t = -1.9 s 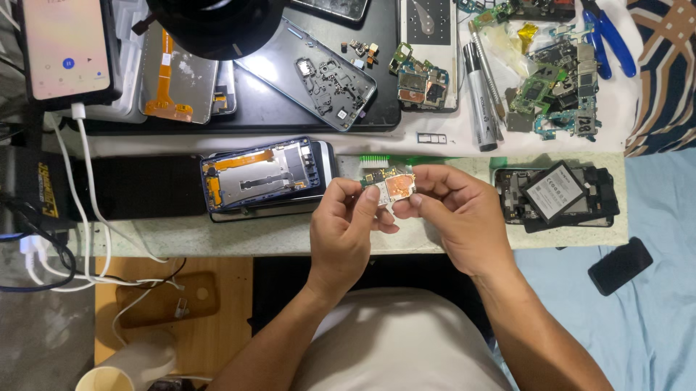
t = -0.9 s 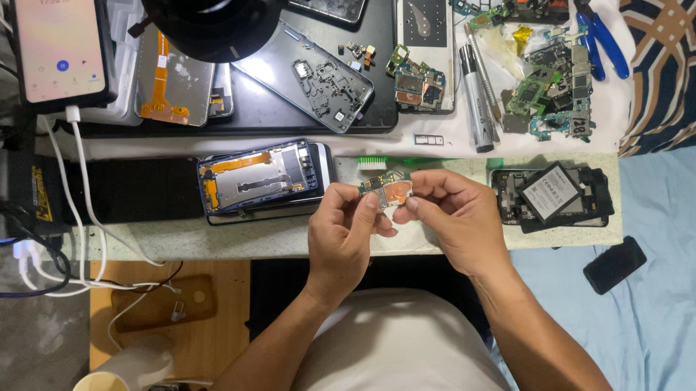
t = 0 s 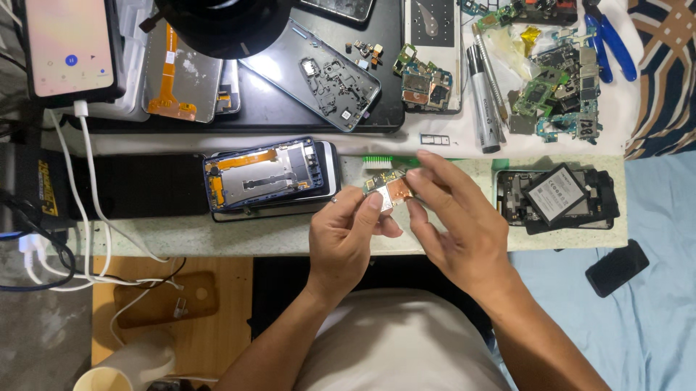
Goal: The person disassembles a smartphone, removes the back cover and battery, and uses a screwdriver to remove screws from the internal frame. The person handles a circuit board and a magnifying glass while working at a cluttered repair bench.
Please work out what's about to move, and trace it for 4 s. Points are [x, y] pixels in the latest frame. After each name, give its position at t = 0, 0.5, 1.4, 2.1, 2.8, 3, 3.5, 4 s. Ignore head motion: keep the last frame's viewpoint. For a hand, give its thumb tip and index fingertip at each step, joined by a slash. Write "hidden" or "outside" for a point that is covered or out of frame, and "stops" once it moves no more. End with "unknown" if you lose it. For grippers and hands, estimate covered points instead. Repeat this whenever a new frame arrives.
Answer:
small green phone circuit board: [387, 188] [383, 191] [381, 192] [386, 191] [387, 181] [387, 182] [383, 183] [371, 177]
copper foil piece: [398, 190] [394, 194] [393, 194] [465, 168] [557, 174] hidden hidden hidden
left hand: [376, 199]/[390, 210] [377, 198]/[392, 203] [375, 195]/[389, 222] [369, 195]/[388, 214] [375, 193]/[383, 183] [376, 194]/[385, 183] [377, 203]/[373, 173] [366, 194]/[366, 179]
right hand: [410, 204]/[411, 171] [401, 215]/[403, 192] [406, 211]/[402, 193] [487, 169]/[481, 162] [567, 186]/[573, 178] [536, 191]/[538, 187] [499, 21]/[507, 6] outside

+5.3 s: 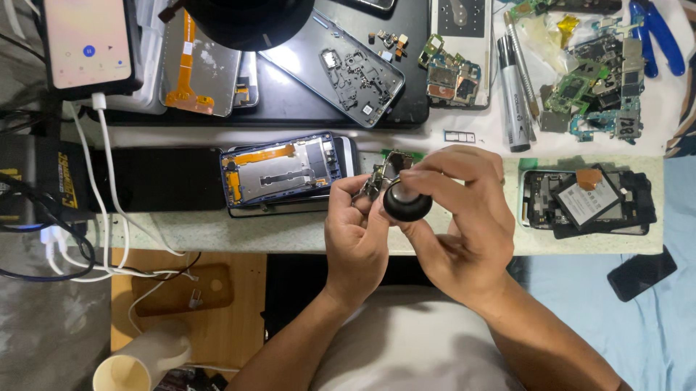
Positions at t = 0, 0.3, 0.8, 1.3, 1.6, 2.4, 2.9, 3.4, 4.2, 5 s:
small green phone circuit board: [389, 172] [389, 172] [369, 164] [341, 151] [339, 148] [344, 152] [344, 152] [344, 152] [344, 153] [417, 194]
black magnifying loupe: [407, 201] [400, 203] [386, 195] [348, 186] [345, 181] [348, 198] [348, 198] [350, 198] [350, 201] outside
left hand: [387, 198]/[377, 181] [386, 204]/[370, 171] [379, 201]/[354, 169] [359, 187]/[326, 158] [353, 185]/[323, 157] [359, 190]/[323, 159] [363, 193]/[324, 161] [359, 190]/[324, 160] [363, 192]/[324, 161] [398, 211]/[407, 181]
right hand: [393, 209]/[414, 174] [393, 218]/[416, 180] [387, 204]/[404, 168] [349, 195]/[364, 156] [345, 191]/[358, 150] [349, 208]/[364, 168] [347, 212]/[365, 171] [344, 213]/[368, 171] [347, 215]/[371, 171] outside

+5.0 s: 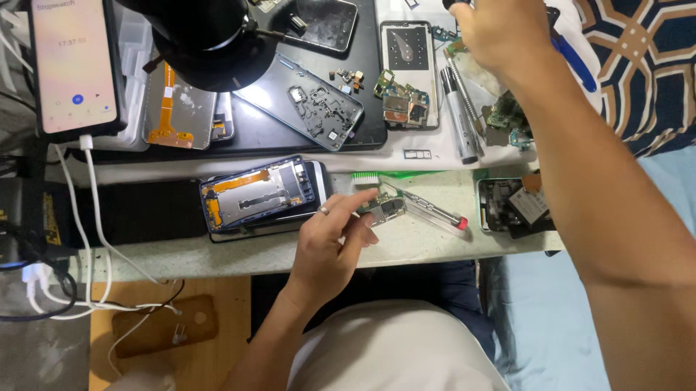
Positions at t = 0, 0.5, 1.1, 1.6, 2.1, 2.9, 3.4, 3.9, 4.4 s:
small green phone circuit board: [384, 207] [391, 213] [387, 216] [375, 222] stops
silver and black marker: [458, 115] [458, 115] [467, 116] [467, 219] [452, 298] [440, 241] [415, 241] [419, 243] [423, 238]
left hand: [369, 225]/[374, 196] [377, 225]/[378, 198] [383, 237]/[374, 201] [373, 251]/[357, 210] [424, 332]/[390, 311] [361, 245]/[348, 215] [369, 239]/[355, 209] stops

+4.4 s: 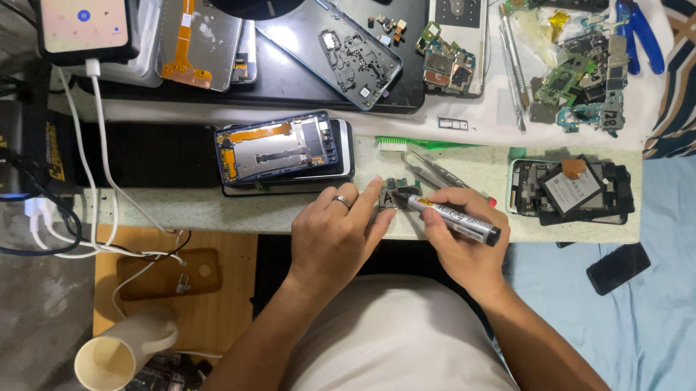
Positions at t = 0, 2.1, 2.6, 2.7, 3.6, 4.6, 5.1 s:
small green phone circuit board: [398, 194] [398, 194] [416, 204] [418, 207] [597, 58] [585, 50] [585, 50]
silver and black marker: [451, 218] [535, 51] [558, 24] stops
left hand: [390, 214]/[378, 180] [379, 218]/[379, 185] [398, 221]/[396, 191] [404, 224]/[402, 192] [406, 238]/[404, 206] [403, 232]/[401, 204] [406, 237]/[401, 210]
right hand: [428, 213]/[435, 201] [517, 8]/[560, 3] [431, 233]/[433, 192] [429, 233]/[432, 194] [601, 95]/[631, 66] [416, 217]/[424, 208] outside

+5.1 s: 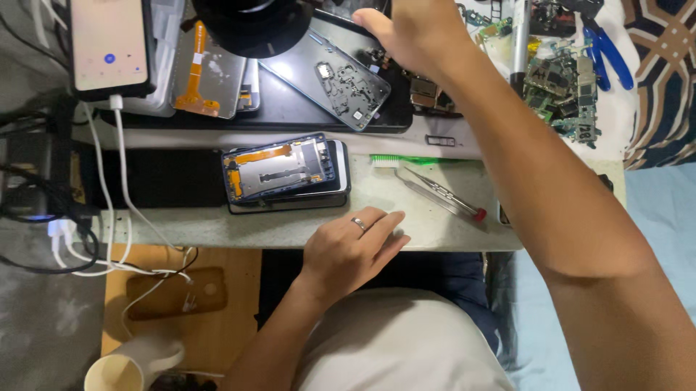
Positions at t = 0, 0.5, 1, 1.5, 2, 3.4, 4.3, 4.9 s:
black Samsung smartphone: [353, 7] [383, 7] [414, 190] [400, 192] [396, 189] [397, 191] [377, 188] [386, 194]
black phone back cover: hidden hidden [414, 189] [400, 191] [399, 188] [419, 179] [440, 176] [572, 167]
left hand: [403, 239]/[398, 214] [401, 239]/[395, 213] [405, 231]/[398, 200] [397, 210]/[380, 141] [404, 206]/[359, 133] [415, 223]/[377, 137] [393, 202]/[374, 154] [396, 195]/[392, 167]
right hand: [356, 21]/[388, 10] [421, 49]/outside [468, 185]/[429, 196] [445, 196]/[411, 197] [437, 233]/[427, 207] [447, 228]/[436, 195] [470, 218]/[463, 192] [623, 173]/[626, 158]

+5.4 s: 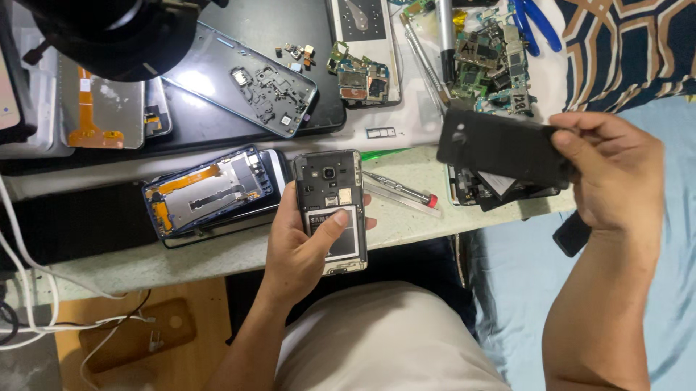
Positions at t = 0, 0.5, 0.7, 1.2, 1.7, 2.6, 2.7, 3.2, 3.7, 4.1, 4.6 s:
copper foil piece: hidden hidden hidden hidden hidden hidden hidden [583, 160] [532, 154] hidden hidden
black Samsung smartphone: [331, 212] [342, 217] [363, 223] [430, 214] [440, 206] [424, 205] [426, 205] [434, 214] [436, 205] [487, 187] [470, 173]
black phone back cover: [503, 148] [486, 146] [485, 149] [485, 149] [485, 149] [485, 149] [485, 149] [485, 149] [485, 149] hidden hidden
phone battery with white label: [497, 184] [497, 184] [497, 184] [508, 186] [509, 186] [515, 180] [521, 182] [598, 177] [553, 170] [557, 174] [557, 159]
left hand: [342, 214]/[336, 182] [355, 220]/[347, 188] [377, 228]/[369, 193] [434, 224]/[429, 167] [445, 220]/[441, 168] [439, 212]/[435, 177] [439, 213]/[436, 179] [439, 228]/[437, 186] [439, 224]/[431, 173] [495, 193]/[502, 171] [485, 173]/[490, 153]
right hand: [552, 139]/[554, 122] [540, 138]/[558, 116] [537, 160]/[563, 151] [497, 196]/[540, 174] [500, 196]/[544, 169] [503, 202]/[547, 151] [510, 206]/[554, 157] [570, 207]/[620, 156] [533, 200]/[565, 153] [529, 200]/[559, 153] [540, 191]/[559, 150]

